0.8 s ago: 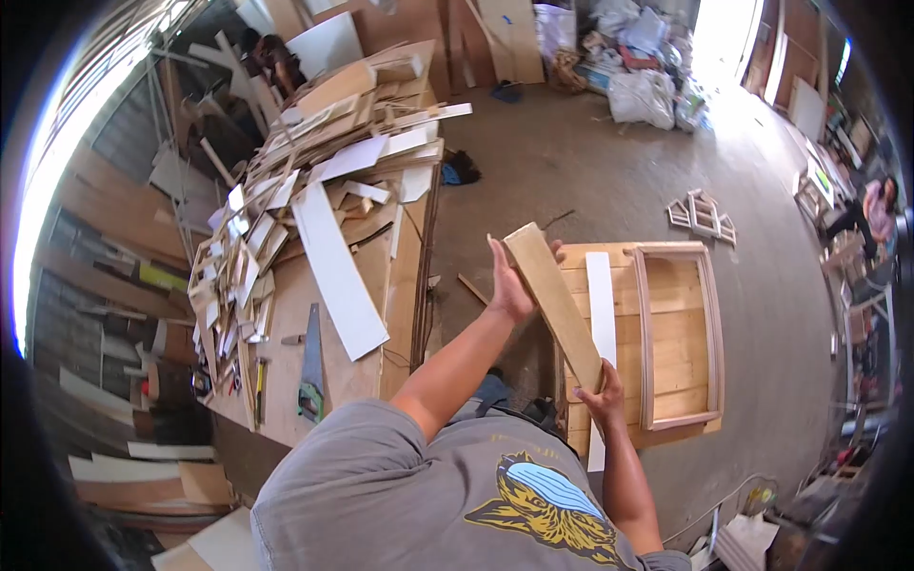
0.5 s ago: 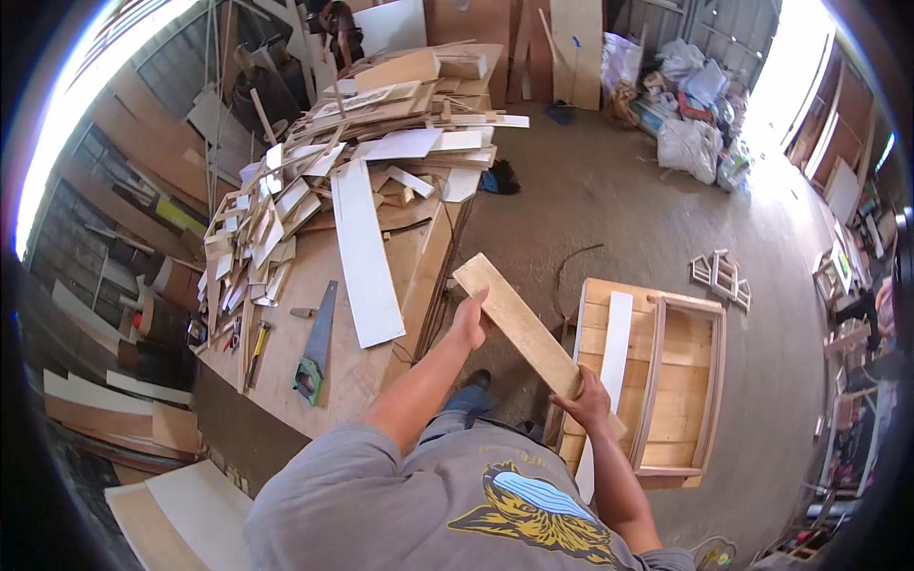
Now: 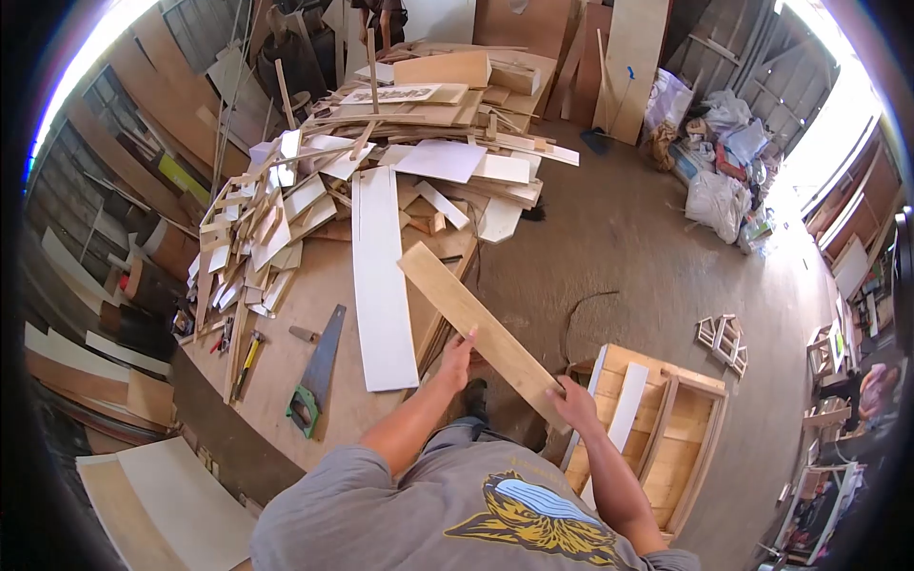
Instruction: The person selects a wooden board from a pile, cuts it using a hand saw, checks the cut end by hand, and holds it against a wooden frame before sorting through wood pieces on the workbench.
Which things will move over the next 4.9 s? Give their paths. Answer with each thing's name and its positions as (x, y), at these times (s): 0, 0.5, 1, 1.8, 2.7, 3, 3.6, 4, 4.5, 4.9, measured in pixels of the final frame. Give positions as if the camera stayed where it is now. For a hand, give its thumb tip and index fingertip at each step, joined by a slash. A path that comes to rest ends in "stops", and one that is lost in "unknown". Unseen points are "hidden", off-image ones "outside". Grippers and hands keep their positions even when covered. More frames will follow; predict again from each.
long light plywood board: (483, 334) (418, 248) (366, 239) (365, 232) stops
frame of thin wooden sticks: (366, 124) (366, 124) (366, 124) (366, 124) (366, 124) (366, 124) (366, 124) (366, 124) (357, 120) (341, 136)
left hand: (474, 329)/(481, 332) (422, 268)/(422, 267) (366, 257)/(350, 262) (448, 172)/(452, 178) (451, 125)/(453, 139) (454, 117)/(455, 136) (458, 127)/(460, 140) (400, 127)/(401, 143) (354, 138)/(360, 144) (324, 160)/(334, 165)
right hand: (548, 392)/(558, 377) (457, 307)/(462, 299) (482, 260)/(480, 257) (533, 161)/(533, 161) (520, 131)/(511, 122) (530, 124)/(524, 120) (516, 120)/(511, 118) (508, 128)/(505, 125) (510, 134)/(509, 129) (511, 136)/(509, 131)

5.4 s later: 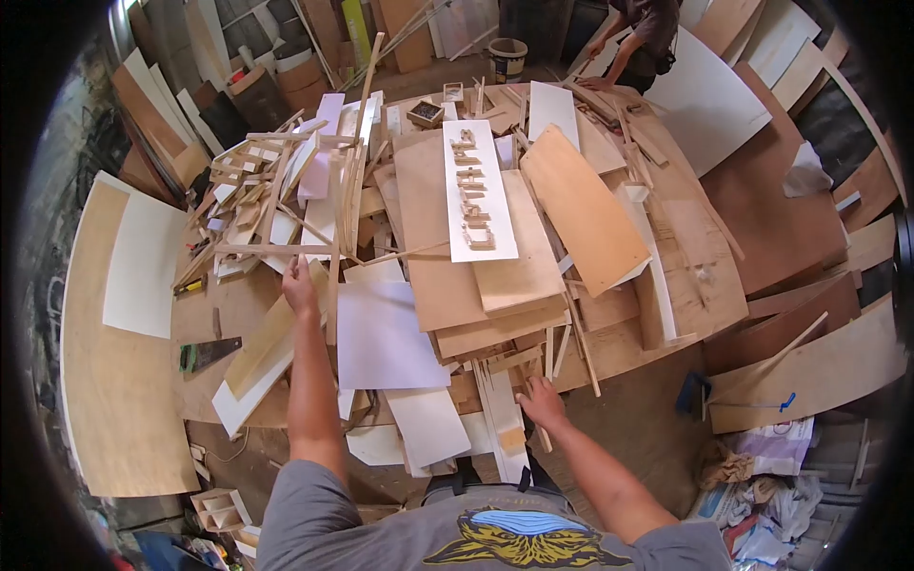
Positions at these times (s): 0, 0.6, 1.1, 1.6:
left hand: (297, 257)/(298, 260) (523, 430)/(505, 412) (528, 426)/(511, 421) (554, 421)/(543, 420)
right hand: (519, 397)/(532, 379) (572, 379)/(582, 361) (636, 257)/(656, 243) (627, 255)/(633, 251)

